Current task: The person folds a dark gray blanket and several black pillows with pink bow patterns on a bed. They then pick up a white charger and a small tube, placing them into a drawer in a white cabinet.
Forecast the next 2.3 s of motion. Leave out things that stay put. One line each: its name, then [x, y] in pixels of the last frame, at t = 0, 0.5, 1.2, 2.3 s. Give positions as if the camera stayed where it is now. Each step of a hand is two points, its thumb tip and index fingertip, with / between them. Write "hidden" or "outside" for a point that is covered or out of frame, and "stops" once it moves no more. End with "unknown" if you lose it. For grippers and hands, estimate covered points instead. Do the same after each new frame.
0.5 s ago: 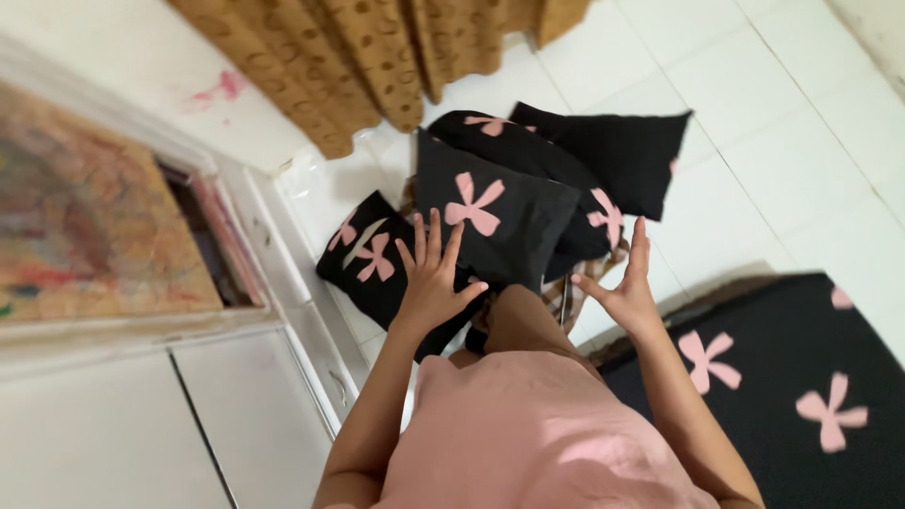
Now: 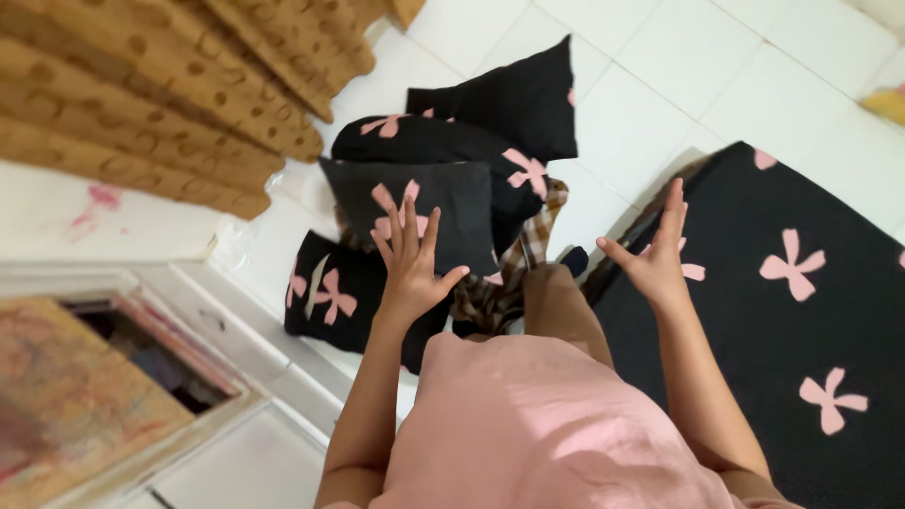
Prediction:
left hand: [468, 272]/[437, 209] [603, 168]/[593, 99] [771, 81]/[781, 16] outside
right hand: [598, 244]/[681, 184] [736, 156]/[833, 98] [877, 129]/outside outside

